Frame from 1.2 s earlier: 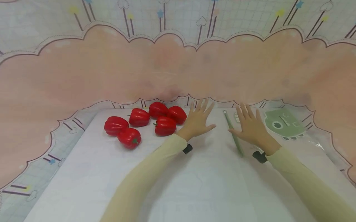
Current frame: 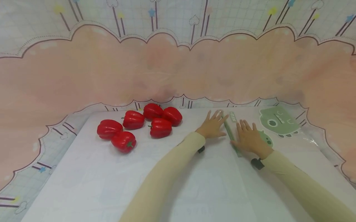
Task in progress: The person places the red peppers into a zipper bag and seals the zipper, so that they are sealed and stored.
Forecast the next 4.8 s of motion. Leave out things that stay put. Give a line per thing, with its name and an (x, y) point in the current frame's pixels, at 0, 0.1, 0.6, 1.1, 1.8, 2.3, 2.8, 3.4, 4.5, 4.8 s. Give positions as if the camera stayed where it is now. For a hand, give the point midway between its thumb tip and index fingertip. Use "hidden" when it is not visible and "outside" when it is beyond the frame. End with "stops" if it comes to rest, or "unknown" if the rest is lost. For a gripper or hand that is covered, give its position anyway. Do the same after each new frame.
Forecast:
clear zipper bag with green print: (267, 133) (267, 133) (267, 133) (263, 130) (260, 132) (260, 132) (258, 132) (257, 132) (254, 134) (254, 135)
right hand: (231, 132) (232, 132) (236, 132) (238, 131) (239, 126) (236, 123) (241, 119) (235, 120) (237, 134) (237, 136)

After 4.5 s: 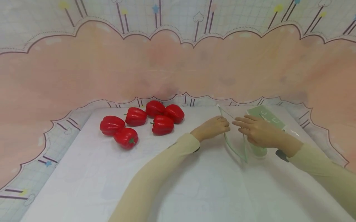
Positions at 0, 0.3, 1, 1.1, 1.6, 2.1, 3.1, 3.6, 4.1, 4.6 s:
clear zipper bag with green print: (257, 133) (256, 134) (251, 134) (249, 134) (246, 134) (248, 136) (247, 137) (248, 136) (248, 135) (245, 133)
left hand: (222, 130) (219, 131) (219, 146) (217, 144) (209, 146) (210, 148) (211, 156) (215, 147) (194, 136) (165, 122)
right hand: (240, 132) (239, 135) (232, 134) (231, 136) (229, 139) (229, 134) (228, 133) stops

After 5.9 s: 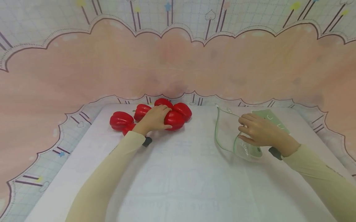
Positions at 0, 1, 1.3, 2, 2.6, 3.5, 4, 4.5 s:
red bell pepper: (174, 120) (208, 124) (215, 126) (226, 128) (225, 133) stops
left hand: (167, 120) (201, 123) (209, 125) (221, 127) (220, 132) (221, 132) (216, 129) (196, 128)

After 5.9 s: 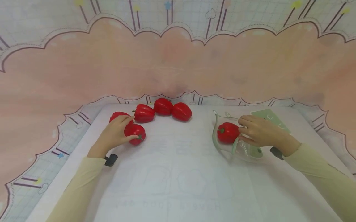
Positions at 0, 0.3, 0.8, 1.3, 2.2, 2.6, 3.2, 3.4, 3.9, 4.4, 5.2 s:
red bell pepper: (135, 134) (135, 134) (136, 134) (136, 134) (138, 135) (138, 136) (140, 136) (140, 136) (140, 136) (141, 136) (156, 131)
left hand: (132, 128) (128, 132) (132, 133) (131, 135) (132, 135) (132, 135) (133, 136) (133, 135) (133, 135) (134, 136) (148, 132)

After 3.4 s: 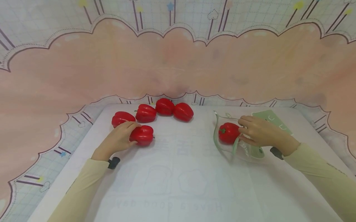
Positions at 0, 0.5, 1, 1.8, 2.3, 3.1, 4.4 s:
red bell pepper: (142, 136) (142, 136) (143, 136) (157, 131) (174, 126) (201, 126) (218, 130)
left hand: (135, 135) (135, 135) (136, 136) (150, 131) (167, 126) (193, 125) (210, 130)

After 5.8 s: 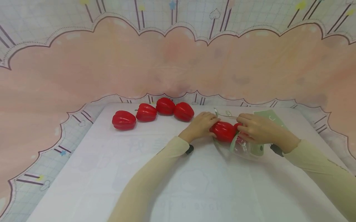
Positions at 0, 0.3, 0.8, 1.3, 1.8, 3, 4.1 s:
left hand: (214, 128) (217, 129) (215, 126) (217, 129) (214, 129) (171, 124) (124, 118)

